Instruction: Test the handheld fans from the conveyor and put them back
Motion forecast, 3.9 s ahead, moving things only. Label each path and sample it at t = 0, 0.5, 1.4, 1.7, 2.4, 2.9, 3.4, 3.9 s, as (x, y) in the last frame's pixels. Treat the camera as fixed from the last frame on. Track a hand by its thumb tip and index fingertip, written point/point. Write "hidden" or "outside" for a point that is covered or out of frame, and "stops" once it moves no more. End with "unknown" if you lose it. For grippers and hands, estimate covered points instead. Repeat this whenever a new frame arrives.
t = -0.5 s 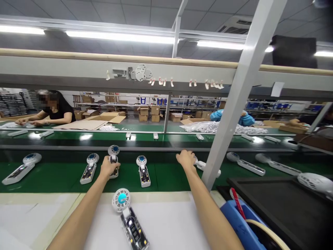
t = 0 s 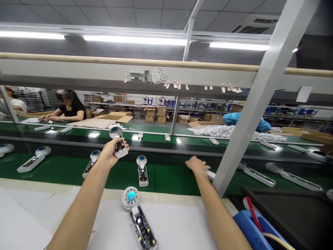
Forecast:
white handheld fan with blue hub: (119, 142) (100, 141) (107, 140) (114, 137) hidden (121, 132) (131, 135) (133, 136)
white handheld fan with blue hub: (208, 173) (193, 167) (145, 147) (156, 137) (163, 135) (163, 136) (165, 136) (167, 133)
left hand: (123, 139)/(124, 140) (121, 137)/(122, 135) (132, 141)/(131, 134) (142, 144)/(138, 129) (145, 147)/(141, 127) (146, 147)/(141, 129) (148, 147)/(143, 130) (151, 147)/(145, 131)

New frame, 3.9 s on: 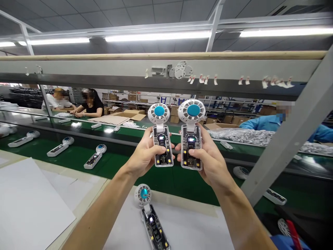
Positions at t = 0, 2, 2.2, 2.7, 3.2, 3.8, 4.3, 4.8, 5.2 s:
white handheld fan with blue hub: (161, 135) (115, 138) (127, 133) (141, 167) (130, 165) (62, 150) stops
white handheld fan with blue hub: (191, 135) hidden (226, 155) (189, 175) (176, 173) stops
white handheld fan with blue hub: (170, 166) (170, 166) (170, 166) (170, 166) (170, 166) (150, 160) (142, 132) (157, 131) (162, 133)
white handheld fan with blue hub: (260, 185) (260, 185) (260, 185) (260, 185) (260, 185) (184, 165) (195, 138) (196, 137) (194, 136)
left hand: (170, 148)/(162, 130) (135, 129)/(129, 132) (144, 132)/(138, 132) (144, 156)/(141, 153) (144, 157)/(140, 154) (149, 165)/(145, 162) (143, 140)/(142, 140) (162, 142)/(155, 125) (167, 146)/(159, 126)

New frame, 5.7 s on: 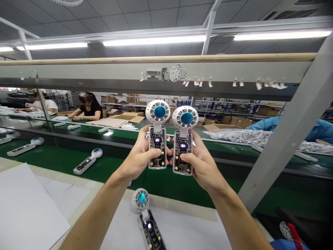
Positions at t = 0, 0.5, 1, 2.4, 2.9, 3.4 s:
white handheld fan with blue hub: (158, 135) (155, 135) (155, 135) (150, 141) (117, 138) (138, 149)
white handheld fan with blue hub: (184, 140) (187, 141) (182, 142) (178, 146) hidden hidden
left hand: (164, 151)/(156, 128) (162, 152)/(155, 128) (162, 147)/(155, 129) (163, 141)/(154, 133) (135, 133)/(131, 138) (149, 143)/(143, 140)
right hand: (178, 153)/(183, 127) (181, 156)/(185, 128) (180, 154)/(184, 127) (180, 149)/(179, 135) unknown

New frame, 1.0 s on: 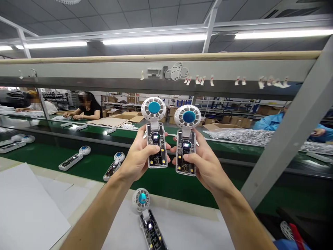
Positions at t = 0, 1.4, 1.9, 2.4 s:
white handheld fan with blue hub: (156, 133) (150, 139) (117, 136) (139, 148)
left hand: (163, 145)/(155, 127) (164, 139)/(155, 131) (136, 130)/(131, 136) (150, 141)/(143, 139)
right hand: (182, 153)/(185, 125) (182, 147)/(181, 133) unknown

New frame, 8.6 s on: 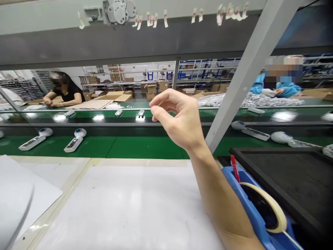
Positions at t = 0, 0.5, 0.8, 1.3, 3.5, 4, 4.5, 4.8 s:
white handheld fan with blue hub: hidden outside (61, 128) (134, 141) hidden hidden hidden hidden
white handheld fan with blue hub: (251, 131) (251, 131) (251, 131) hidden hidden (135, 122) (118, 99) (116, 96)
white handheld fan with blue hub: (292, 141) (292, 141) (292, 141) (292, 141) (292, 141) (182, 120) (165, 106) (151, 95)
right hand: (154, 105)/(151, 108) (38, 207)/(43, 139) (93, 176)/(76, 127) (145, 172)/(133, 140) unknown

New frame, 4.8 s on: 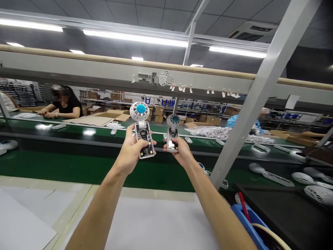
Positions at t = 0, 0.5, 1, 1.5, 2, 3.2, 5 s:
white handheld fan with blue hub: (143, 130) (157, 136) (159, 133) (157, 134) (157, 136) (136, 148) (102, 164)
white handheld fan with blue hub: (173, 133) (199, 136) (192, 134) (189, 136) (190, 135) hidden (157, 173)
white handheld fan with blue hub: (211, 175) (211, 175) (211, 175) (211, 175) (211, 175) (211, 175) (132, 166)
left hand: (150, 141)/(142, 124) (166, 151)/(157, 128) (167, 150)/(157, 127) (166, 153)/(156, 128) (166, 147)/(158, 131) (145, 135)/(140, 139) (135, 169)/(131, 167)
right hand: (169, 138)/(167, 137) (184, 147)/(188, 125) (182, 149)/(187, 125) (182, 149)/(186, 125) (185, 146)/(186, 125) unknown

